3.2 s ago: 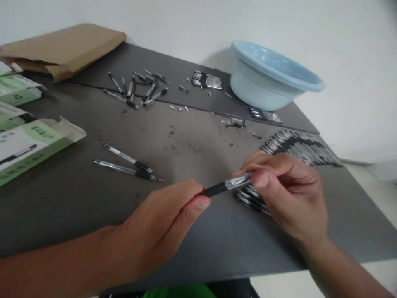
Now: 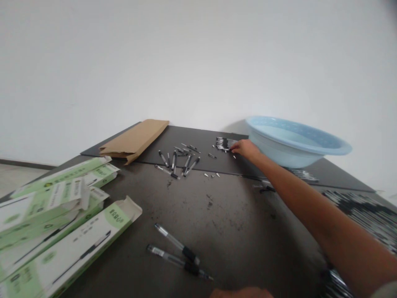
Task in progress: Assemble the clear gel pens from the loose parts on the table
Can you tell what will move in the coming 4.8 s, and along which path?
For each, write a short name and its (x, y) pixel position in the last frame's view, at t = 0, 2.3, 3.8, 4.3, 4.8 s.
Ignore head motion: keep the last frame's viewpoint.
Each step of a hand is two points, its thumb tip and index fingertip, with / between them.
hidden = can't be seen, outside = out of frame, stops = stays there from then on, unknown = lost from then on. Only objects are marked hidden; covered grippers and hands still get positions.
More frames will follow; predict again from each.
clear pen barrel with black grip: (267, 189) (267, 189) (297, 201) (272, 296) outside
right hand: (232, 151)/(232, 148) (263, 155)/(257, 150) (302, 203)/(298, 204) outside (263, 182)/(265, 181)

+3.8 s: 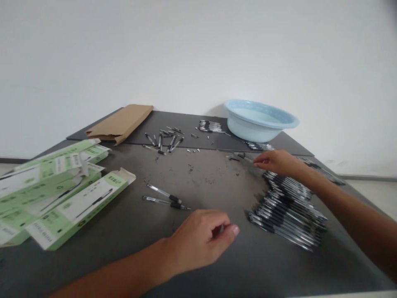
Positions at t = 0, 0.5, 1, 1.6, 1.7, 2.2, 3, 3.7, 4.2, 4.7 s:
clear pen barrel with black grip: (253, 163) (215, 202) (195, 201) (205, 202) (211, 202) (237, 214) (236, 212) (226, 216) (209, 203) (215, 200)
thin ink refill: (227, 150) (227, 150) (227, 150) (229, 150) (232, 143) (264, 169) (254, 177) (232, 150) hidden hidden
left hand: (235, 229)/(224, 240) (219, 198)/(221, 210) (218, 199)/(217, 217) (225, 205)/(221, 223) (228, 207)/(224, 224) (237, 223)/(232, 225) (237, 222)/(232, 225) (245, 235)/(235, 237) (242, 236)/(232, 238) (242, 233)/(234, 231)
right hand: (256, 164)/(254, 166) (228, 215)/(222, 210) (233, 154)/(235, 153) (235, 152)/(237, 153) (240, 150)/(240, 150) (248, 185)/(248, 188) (238, 211)/(244, 204) (241, 154)/(240, 153) (232, 149)/(228, 147) (211, 145)/(211, 143)

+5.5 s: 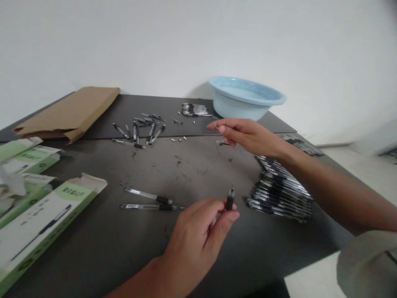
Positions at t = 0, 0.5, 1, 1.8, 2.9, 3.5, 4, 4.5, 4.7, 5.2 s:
clear pen barrel with black grip: (228, 205) (240, 218) (240, 219) (239, 218) (237, 216) (233, 216) stops
silver pen tip cone: (217, 127) (258, 185) (263, 190) (260, 198) (239, 200) (237, 198) (238, 194) (241, 196) (238, 193) (240, 199)
left hand: (233, 214)/(235, 215) (245, 226)/(245, 231) (243, 227)/(242, 230) (241, 226)/(242, 228) (241, 223)/(242, 238) (237, 222)/(239, 239) (237, 217)/(238, 237) (238, 218)/(240, 237) (237, 216)/(239, 233) (236, 220)/(240, 235)
right hand: (217, 128)/(206, 128) (261, 186)/(252, 179) (262, 200)/(259, 173) (262, 208)/(253, 178) (260, 211)/(233, 188) (241, 208)/(234, 207) (240, 207)/(230, 202) (248, 201)/(232, 200) (241, 202)/(234, 198) (246, 208)/(240, 205)

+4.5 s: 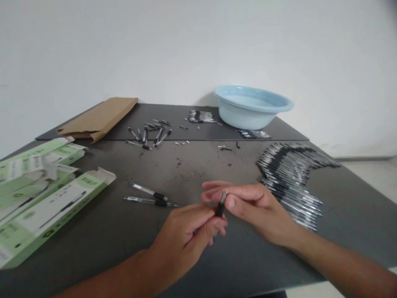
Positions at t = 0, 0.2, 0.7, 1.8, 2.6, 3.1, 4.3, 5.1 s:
clear pen barrel with black grip: (219, 213) (218, 212) (219, 214) (234, 215) (212, 202) (216, 209) (219, 215) (215, 211)
silver pen tip cone: (223, 196) (221, 194) (223, 199) (242, 203) (219, 187) (224, 193) hidden hidden
clear pen cap with black clip: (184, 127) (184, 127) (184, 127) (184, 127) (183, 123) (233, 168) (236, 190) (229, 196)
left hand: (220, 218)/(222, 238) (221, 216)/(223, 234) (220, 220)/(223, 236) (240, 241)/(234, 222) (204, 217)/(213, 213) (215, 218)/(217, 229) (217, 223)/(221, 231) (214, 217)/(217, 223)
right hand: (224, 199)/(209, 197) (220, 200)/(211, 195) (223, 206)/(214, 201) (194, 135)/(192, 134) (180, 121)/(182, 126) (239, 166)/(229, 158) (236, 191)/(242, 183) (231, 201)/(229, 197)

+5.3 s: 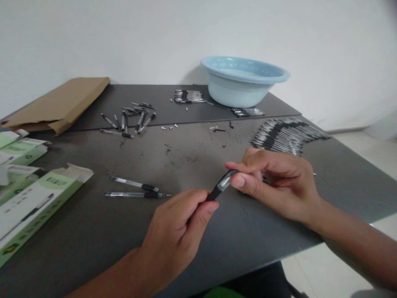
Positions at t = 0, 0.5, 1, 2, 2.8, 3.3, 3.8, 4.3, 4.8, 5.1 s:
clear pen barrel with black grip: (211, 198) (216, 197) (221, 203) (223, 181) (193, 103) (192, 104) (188, 101) hidden hidden hidden
clear pen cap with black clip: (226, 180) (237, 180) (239, 194) (251, 135) hidden hidden hidden hidden hidden hidden
clear pen cap shell: (213, 127) (213, 127) (213, 127) (213, 127) (213, 127) (213, 127) (213, 127) (213, 127) (212, 127) (201, 134)
left hand: (212, 203)/(215, 209) (213, 202)/(213, 217) (216, 209)/(215, 227) (194, 195)/(219, 207) unknown
right hand: (231, 185)/(231, 186) (238, 183)/(240, 182) (244, 190)/(260, 206) (240, 156)/(223, 158) (192, 107)/(192, 105) (191, 107)/(191, 104) (190, 102)/(191, 99) (222, 131)/(217, 131) (214, 126)/(213, 128) (203, 140)/(204, 142)

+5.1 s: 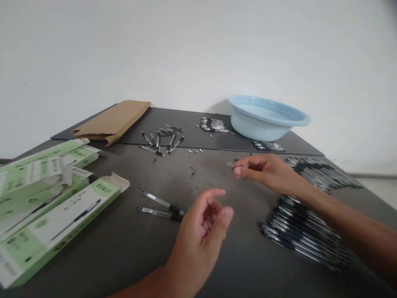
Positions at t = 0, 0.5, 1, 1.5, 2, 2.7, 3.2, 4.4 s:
clear pen cap shell: (231, 165) (231, 197) (228, 201) (243, 222) (253, 226) (243, 215) (247, 218) (251, 222)
black pen clip: (240, 161) (240, 161) (238, 159) (255, 199) (268, 223) (262, 228) (261, 226) (268, 227)
left hand: (230, 209)/(226, 198) (235, 205)/(237, 203) (234, 205)/(237, 205) (254, 236)/(247, 228) (255, 244)/(261, 239) (247, 210)/(238, 214) (251, 218)/(240, 212) (258, 233)/(245, 222)
right hand: (235, 171)/(232, 172) (236, 193)/(229, 193) (238, 160)/(235, 161) (255, 208)/(246, 189) (266, 237)/(267, 217) (260, 239)/(264, 221) (258, 239)/(263, 218) (261, 240)/(272, 222)

